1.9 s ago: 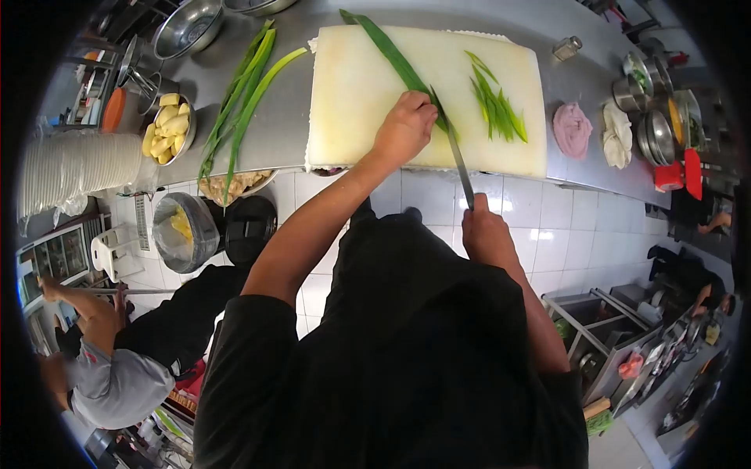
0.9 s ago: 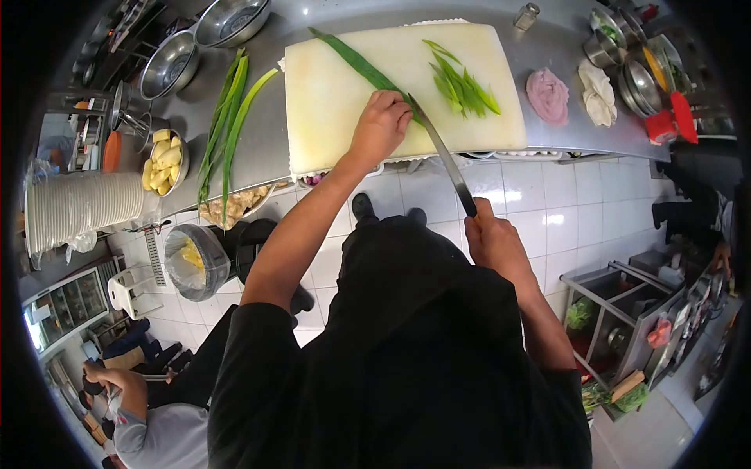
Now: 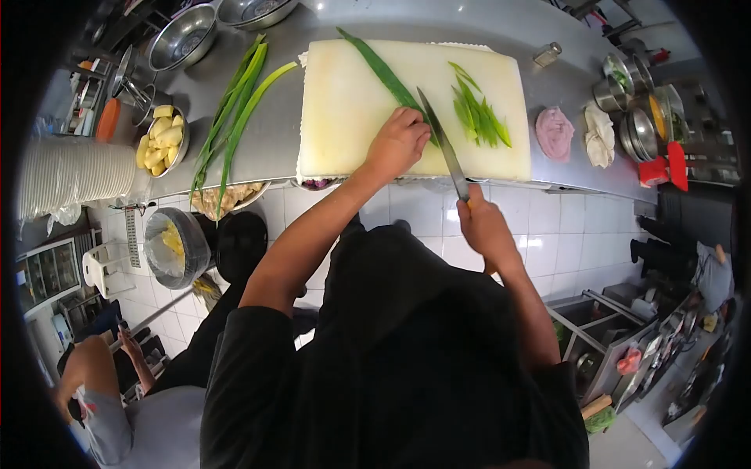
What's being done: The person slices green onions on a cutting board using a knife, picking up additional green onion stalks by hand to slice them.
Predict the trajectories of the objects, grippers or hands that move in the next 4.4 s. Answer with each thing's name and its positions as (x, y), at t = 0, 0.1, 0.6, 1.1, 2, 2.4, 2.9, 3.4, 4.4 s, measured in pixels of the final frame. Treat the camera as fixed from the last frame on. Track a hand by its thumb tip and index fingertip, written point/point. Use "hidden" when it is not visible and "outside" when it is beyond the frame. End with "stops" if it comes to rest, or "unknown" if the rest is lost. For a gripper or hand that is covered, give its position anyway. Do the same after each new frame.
long kitchen knife: (454, 168) (475, 160) (458, 177) (447, 176) (458, 159) (444, 172) (438, 161) (476, 153) (438, 175)
left hand: (426, 133)/(427, 130) (426, 136)/(427, 133) (418, 126)/(420, 120) (418, 128)/(419, 122) (423, 138)/(427, 131) (414, 127)/(417, 124) (416, 129)/(417, 125) (416, 130)/(418, 129) (411, 131)/(412, 129)
right hand: (462, 202)/(470, 195) (476, 188)/(484, 181) (472, 238)/(478, 194) (460, 239)/(464, 193) (468, 214)/(474, 170) (455, 227)/(460, 184) (449, 215)/(453, 172) (481, 199)/(488, 154) (449, 233)/(454, 188)

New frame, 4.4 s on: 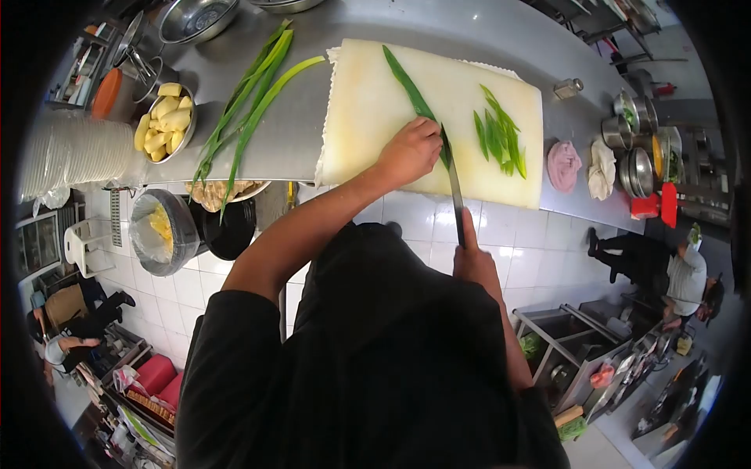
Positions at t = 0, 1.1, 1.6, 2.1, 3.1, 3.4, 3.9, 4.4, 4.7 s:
long kitchen knife: (456, 196) (463, 206) (455, 201) (491, 187) (454, 199) (453, 181) (457, 188) (448, 188) (442, 170)
left hand: (436, 149)/(437, 147) (435, 147)/(437, 144) (435, 147)/(436, 146) (436, 148)/(438, 147) (429, 139)/(430, 137) (431, 141)/(432, 139) (427, 132)/(430, 129) stops
right hand: (460, 252)/(470, 211) (468, 265)/(480, 223) (459, 257)/(469, 217) (489, 225)/(503, 185) (456, 249)/(466, 206) (461, 227)/(471, 186) (461, 244)/(472, 201) (451, 241)/(461, 197) (446, 222)/(455, 177)

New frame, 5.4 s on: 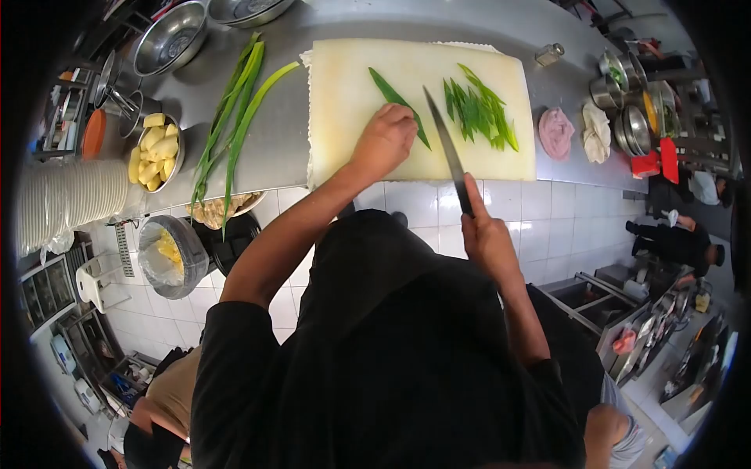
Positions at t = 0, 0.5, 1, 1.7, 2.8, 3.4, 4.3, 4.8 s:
long kitchen knife: (454, 164) (440, 175) (439, 168) (439, 171) (453, 158) (427, 164) (462, 149) (430, 157)
left hand: (413, 131)/(414, 128) (407, 121)/(408, 119) (408, 119)/(409, 119) (406, 123)/(406, 121) (403, 125)/(404, 122) (395, 112)/(397, 111) (396, 112)/(399, 111) (381, 99)/(381, 94)
right hand: (466, 219)/(472, 174) (454, 228)/(456, 184) (453, 214)/(455, 170) (451, 224)/(455, 181) (464, 208)/(469, 161) (439, 216)/(441, 171) (468, 192)/(476, 149) (443, 209)/(447, 163)

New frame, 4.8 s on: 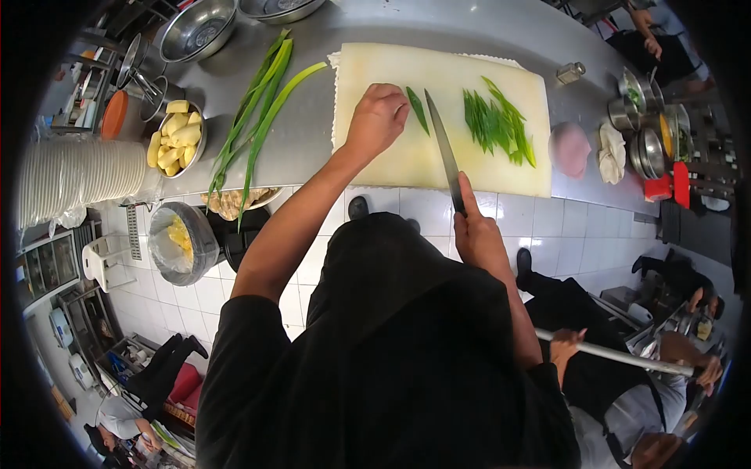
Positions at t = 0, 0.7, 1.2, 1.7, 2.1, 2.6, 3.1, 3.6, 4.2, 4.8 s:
long kitchen knife: (451, 166) (483, 165) (452, 174) (468, 170) (461, 179) (465, 186) (461, 187) (462, 186) (452, 168) (469, 183)
green onion stalk with pale curved end: (263, 127) (257, 127) (250, 108) (361, 86) (373, 84) (386, 83) (384, 82) (390, 80) (392, 78) (412, 95)
left hand: (406, 106)/(406, 102) (296, 89)/(290, 75) (289, 74)/(290, 63) (398, 114)/(414, 111) (421, 125)/(425, 118) (425, 123)/(428, 118) (423, 123)/(426, 120) (424, 124)/(427, 120) (422, 123)/(427, 122) (428, 131)/(433, 128)
right hand: (459, 218)/(466, 174) (483, 211)/(497, 169) (455, 223)/(469, 181) (471, 214)/(482, 172) (470, 229)/(476, 185) (477, 232)/(482, 189) (473, 234)/(476, 190) (476, 235)/(476, 189) (462, 214)/(464, 171) (478, 235)/(485, 192)

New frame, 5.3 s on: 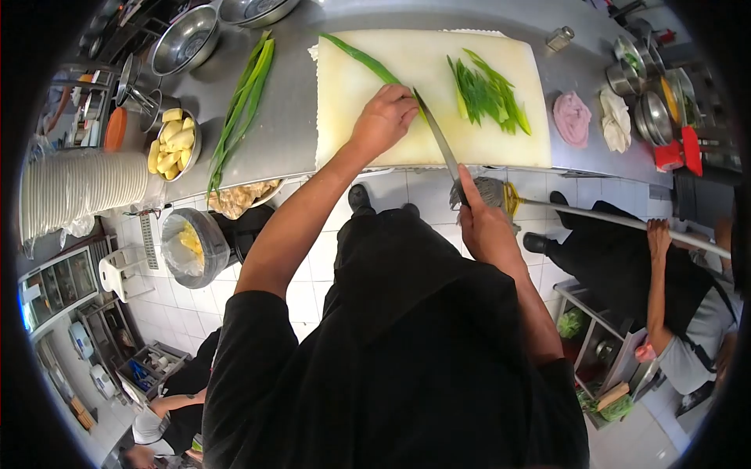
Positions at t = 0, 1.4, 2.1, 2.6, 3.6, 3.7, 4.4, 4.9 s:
long kitchen knife: (451, 161) (468, 166) (449, 176) (447, 173) (448, 162) (445, 164) (433, 150) (468, 149)
green onion stalk with pale curved end: (375, 67) (385, 84) (386, 82) (384, 80) (386, 85) (386, 83) (383, 79) (390, 94)
left hand: (413, 110)/(416, 106) (415, 119)/(419, 113) (414, 120)/(415, 115) (413, 121)/(414, 118) (409, 119)/(412, 114) (410, 119)/(411, 114) (410, 121)/(411, 117) (418, 135)/(423, 130)
right hand: (466, 210)/(467, 164) (481, 224)/(486, 177) (467, 231)/(468, 186) (463, 228)/(464, 180) (462, 216)/(465, 170) (459, 217)/(463, 170) (449, 204)/(447, 156) (476, 192)/(481, 143)

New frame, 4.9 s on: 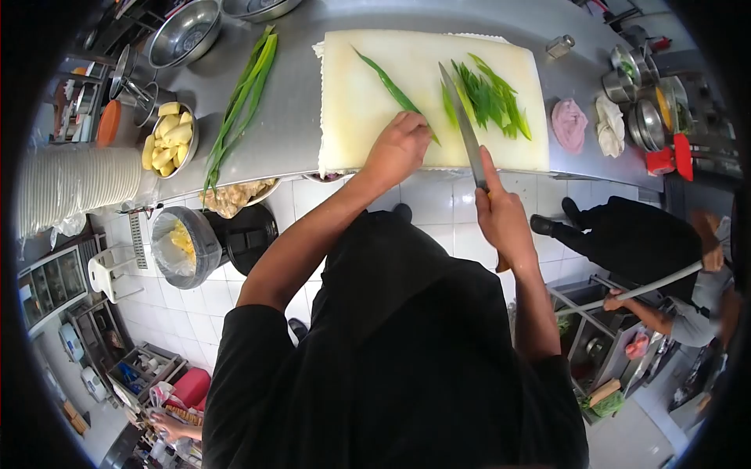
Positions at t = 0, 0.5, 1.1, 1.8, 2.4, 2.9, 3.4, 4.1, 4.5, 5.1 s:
long kitchen knife: (474, 152) (448, 170) (439, 162) (474, 156) (445, 174) (440, 165) (464, 149) (436, 162) (435, 162) (458, 139)
left hand: (424, 137)/(429, 132) (411, 121)/(413, 117) (408, 123)/(410, 121) (418, 135)/(420, 133) (409, 123)/(411, 119) (408, 122)/(410, 120) (409, 125)/(410, 122) (401, 111)/(403, 109) stops
right hand: (480, 194)/(487, 147) (461, 218)/(463, 171) (454, 216)/(454, 171) (481, 203)/(489, 157) (460, 228)/(461, 184) (457, 222)/(456, 178) (474, 195)/(479, 151) (455, 213)/(455, 172) (453, 213)/(452, 170) (469, 184)/(473, 140)

